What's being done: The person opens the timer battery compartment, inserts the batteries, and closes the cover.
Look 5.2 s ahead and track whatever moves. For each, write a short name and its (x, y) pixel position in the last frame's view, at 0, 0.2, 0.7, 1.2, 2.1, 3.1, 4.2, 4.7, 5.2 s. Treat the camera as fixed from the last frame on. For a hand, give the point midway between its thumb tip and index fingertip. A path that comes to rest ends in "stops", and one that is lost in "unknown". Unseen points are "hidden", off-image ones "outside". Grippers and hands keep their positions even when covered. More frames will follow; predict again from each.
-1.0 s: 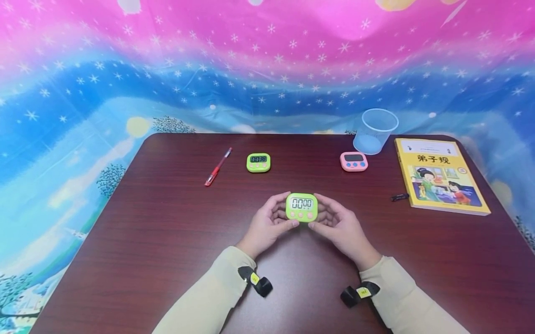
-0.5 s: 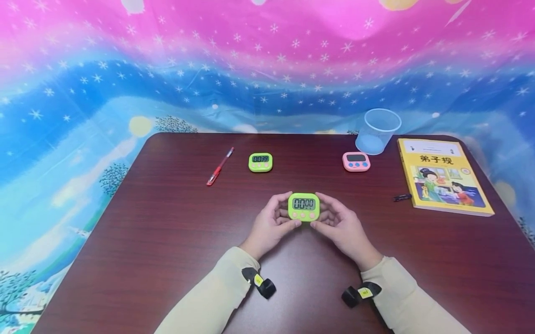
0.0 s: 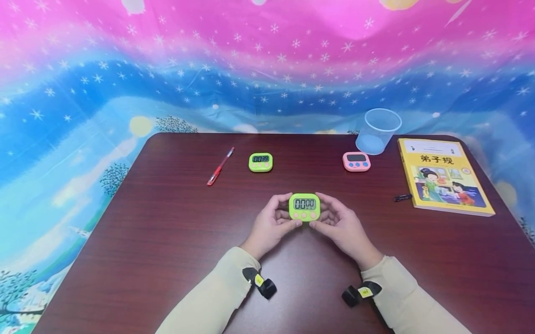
green digital timer: (304, 207) (304, 207) (306, 201) (308, 182) (303, 162) stops
left hand: (301, 209) (300, 209) (301, 204) (303, 187) (299, 167) (300, 166) (300, 166) (299, 163) (308, 163)
right hand: (315, 210) (315, 210) (317, 203) (319, 187) (314, 166) (317, 165) (319, 164) (320, 163) (332, 159)

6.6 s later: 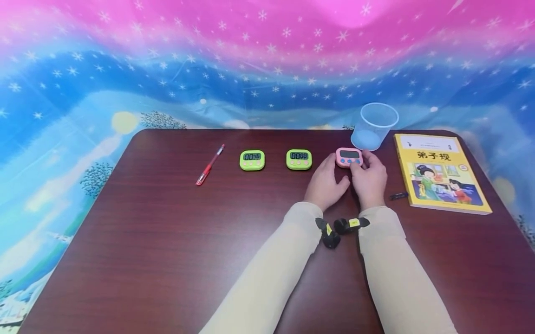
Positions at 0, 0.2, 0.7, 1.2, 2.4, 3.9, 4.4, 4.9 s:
pink digital timer: (349, 158) (347, 157) (346, 161) (347, 170) (313, 203) (304, 232) stops
left hand: (344, 163) (344, 164) (340, 164) (343, 169) (312, 205) (306, 237) stops
right hand: (364, 154) (363, 156) (362, 159) (362, 168) (326, 205) (307, 234) stops

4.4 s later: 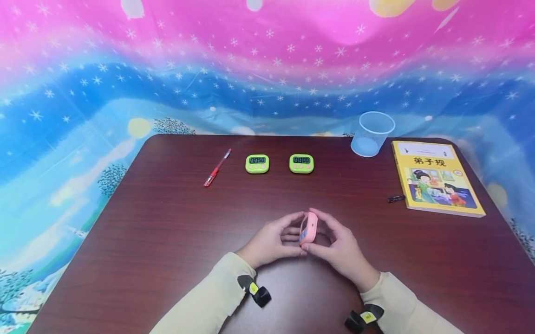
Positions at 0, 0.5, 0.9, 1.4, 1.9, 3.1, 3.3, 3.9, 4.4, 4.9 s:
left hand: (309, 233) (310, 230) (310, 232) (305, 227) (304, 223) (303, 228) (303, 231) (308, 233) (303, 228) (308, 231)
right hand: (309, 229) (307, 230) (306, 231) (306, 231) (312, 226) (317, 220) (321, 220) (318, 222) (313, 223) (318, 225)

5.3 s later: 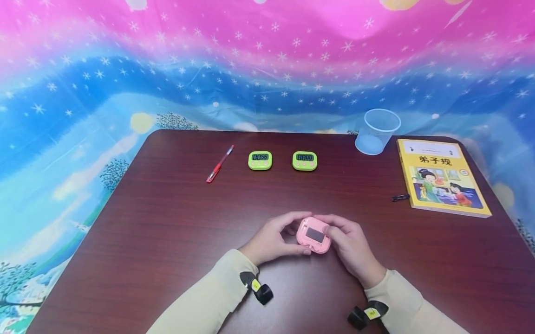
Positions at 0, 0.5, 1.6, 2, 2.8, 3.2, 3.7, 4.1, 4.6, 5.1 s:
pink battery cover: hidden hidden (315, 220) (314, 217) (316, 218) (316, 219) (319, 215) (335, 209) (336, 213) (336, 216)
right hand: (323, 223) (318, 220) (315, 221) (315, 219) (319, 218) (319, 221) (324, 218) (339, 213) (345, 215) (346, 215)

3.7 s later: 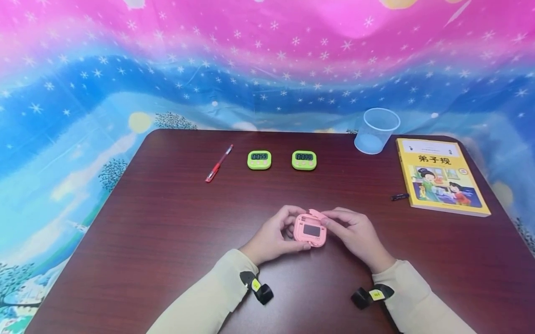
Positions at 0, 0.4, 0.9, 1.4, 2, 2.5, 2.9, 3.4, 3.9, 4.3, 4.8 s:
pink battery cover: (318, 214) (334, 209) (336, 212) stops
black battery: (400, 197) (400, 197) (400, 197) (400, 197) (400, 197) (400, 197) (398, 198) (396, 199) (391, 194) (388, 193) (381, 193)
right hand: (323, 218) (338, 212) (345, 215) (345, 214) (344, 217) (362, 198) (393, 189) (395, 199) (389, 194) (387, 193) (380, 194)

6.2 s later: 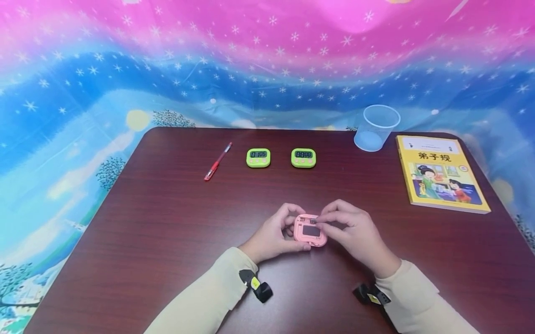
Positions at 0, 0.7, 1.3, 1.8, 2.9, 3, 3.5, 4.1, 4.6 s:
pink battery cover: hidden hidden hidden hidden (335, 214) (336, 214) (336, 204) (321, 210) (315, 216)
right hand: (319, 224) (325, 216) (323, 220) (325, 221) (345, 212) (346, 214) (345, 208) (333, 212) (327, 216)

